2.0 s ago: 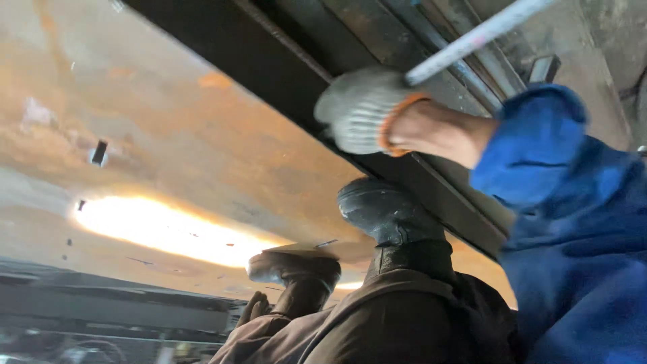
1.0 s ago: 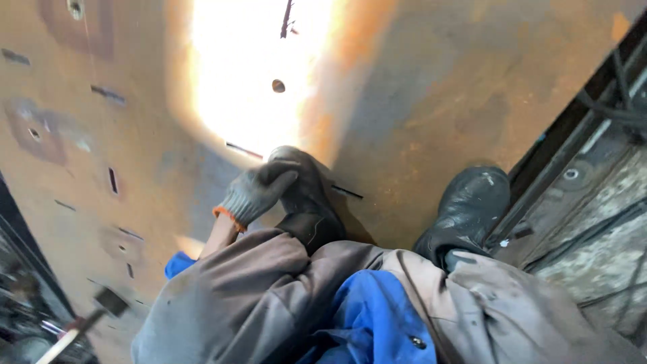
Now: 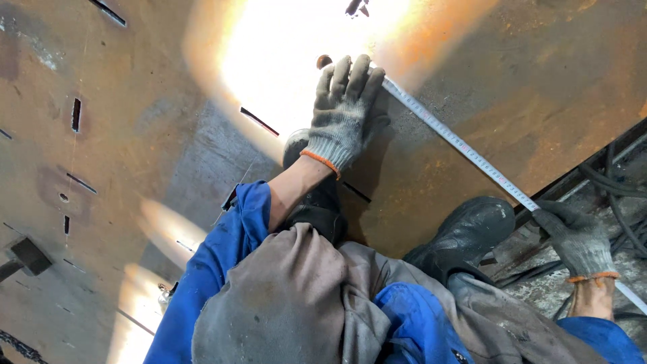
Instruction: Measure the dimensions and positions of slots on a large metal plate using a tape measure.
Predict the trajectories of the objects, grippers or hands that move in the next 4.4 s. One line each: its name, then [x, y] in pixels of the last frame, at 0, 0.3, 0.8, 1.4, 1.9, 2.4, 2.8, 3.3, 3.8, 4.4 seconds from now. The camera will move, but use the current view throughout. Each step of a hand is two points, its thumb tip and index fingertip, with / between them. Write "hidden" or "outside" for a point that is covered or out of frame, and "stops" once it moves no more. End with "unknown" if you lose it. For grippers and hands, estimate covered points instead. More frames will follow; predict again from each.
steel tape measure: [467, 152] [464, 158] [460, 156] [463, 158] [466, 159] [465, 160] [438, 146] [472, 148] [465, 145] [467, 161]
left hand: [385, 117]/[376, 69] [384, 117]/[376, 67] [386, 121]/[372, 70] [386, 124]/[375, 72] [387, 126]/[374, 72] [386, 126]/[375, 75] [367, 128]/[343, 80] [380, 131]/[349, 88] [377, 124]/[352, 78] [381, 130]/[363, 79]
right hand: [539, 216]/[544, 205] [534, 217]/[536, 210] [536, 216]/[539, 209] [538, 217]/[541, 213] [541, 216]/[544, 210] [541, 217]/[547, 211] [579, 231]/[573, 218] [567, 187]/[569, 178] [570, 189]/[573, 180] [549, 211]/[556, 206]

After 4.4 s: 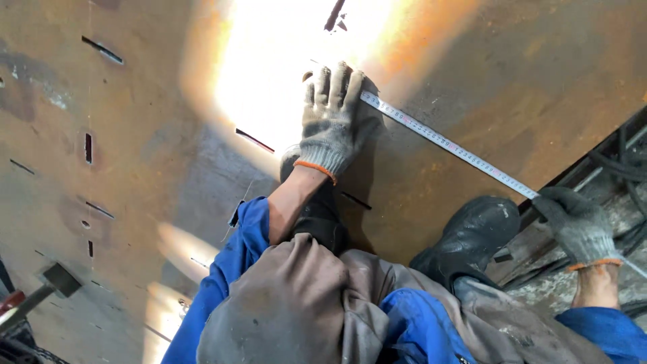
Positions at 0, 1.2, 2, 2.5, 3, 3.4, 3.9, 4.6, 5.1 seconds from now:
steel tape measure: [460, 152] [463, 153] [461, 149] [455, 147] [460, 149] [459, 146] [466, 145] [477, 113] [475, 126]
left hand: [375, 122]/[357, 70] [374, 123]/[363, 71] [372, 116]/[364, 71] [364, 111]/[352, 68] [365, 109]/[353, 69] [364, 111]/[353, 67] [366, 104]/[353, 64] [384, 105]/[363, 45] [376, 119]/[347, 63]
right hand: [539, 201]/[546, 195] [548, 211]/[554, 202] [544, 205]/[551, 199] [536, 201]/[545, 197] [544, 202]/[553, 199] [547, 199]/[556, 194] [556, 199]/[566, 194] [606, 166]/[613, 157] [584, 163]/[587, 153]

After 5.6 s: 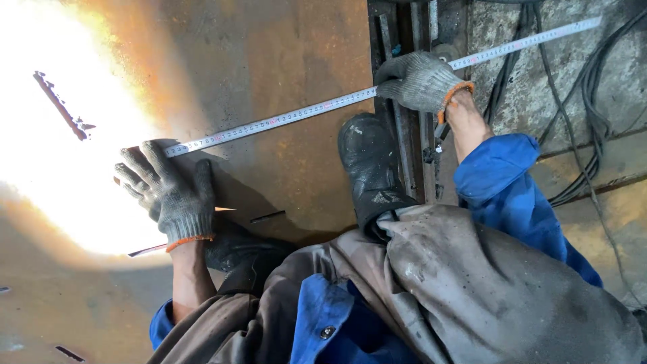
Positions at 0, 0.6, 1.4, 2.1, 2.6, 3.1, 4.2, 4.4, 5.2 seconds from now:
steel tape measure: [293, 116] [295, 119] [301, 134] [309, 131] [305, 130] [312, 133] [277, 123] [289, 127] [305, 148]
left hand: [206, 167]/[144, 143] [199, 163]/[138, 140] [208, 165]/[150, 138] [212, 161]/[153, 133] [213, 162]/[154, 131] [203, 159]/[157, 132] [193, 171]/[128, 153] [200, 166]/[138, 146] [208, 180]/[152, 151]
right hand: [381, 92]/[382, 78] [400, 99]/[397, 87] [406, 124]/[409, 116] [410, 126]/[414, 114] [407, 128]/[411, 116] [400, 123]/[402, 110] [370, 98]/[373, 84] [388, 110]/[389, 96] [405, 144]/[408, 129]

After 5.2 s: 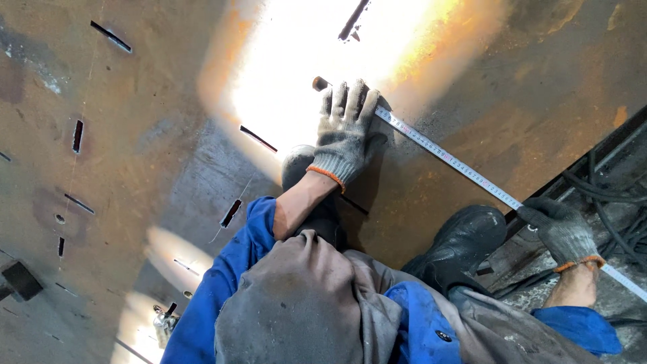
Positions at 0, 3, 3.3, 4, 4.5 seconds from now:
steel tape measure: [457, 165] hidden [470, 22] [436, 21] [369, 41]
left hand: [382, 139]/[374, 91] [192, 53]/[164, 53] [190, 50]/[163, 51] [212, 74]/[186, 72] [211, 86]/[187, 89]

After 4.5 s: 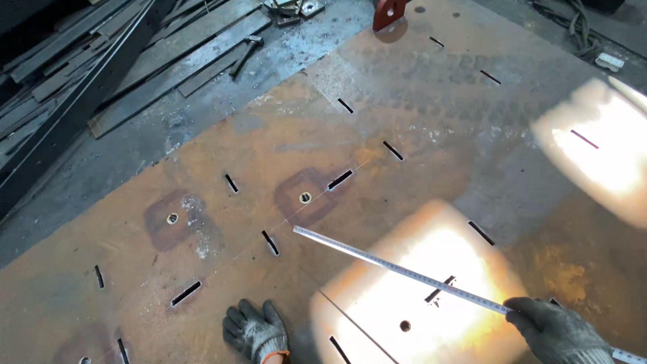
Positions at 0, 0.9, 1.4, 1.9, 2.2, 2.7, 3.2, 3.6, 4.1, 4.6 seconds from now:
steel tape measure: [409, 273] [404, 267] [410, 261] [404, 247] [404, 259] [402, 250] [406, 249] [404, 250] [409, 242] [408, 240]
left hand: [269, 302]/[246, 306] [266, 300]/[242, 303] [271, 288]/[244, 286] [252, 275]/[223, 273] [249, 273]/[220, 270] [249, 274]/[221, 271] [250, 272]/[222, 269] [250, 273]/[220, 270] [245, 277]/[220, 270] [242, 277]/[218, 270]
right hand: [511, 318]/[514, 308] [500, 313]/[500, 295] [509, 317]/[514, 300] [501, 315]/[508, 294] [496, 322]/[505, 305] [501, 316]/[510, 304] [503, 313]/[510, 298] [505, 314]/[510, 300] [511, 314]/[515, 300] [509, 308]/[511, 299]

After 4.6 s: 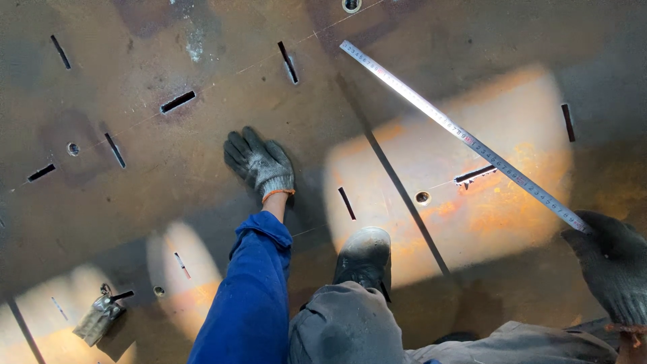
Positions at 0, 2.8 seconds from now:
steel tape measure: [469, 140] [474, 122]
right hand: [567, 231]/[573, 223] [602, 218]/[609, 211]

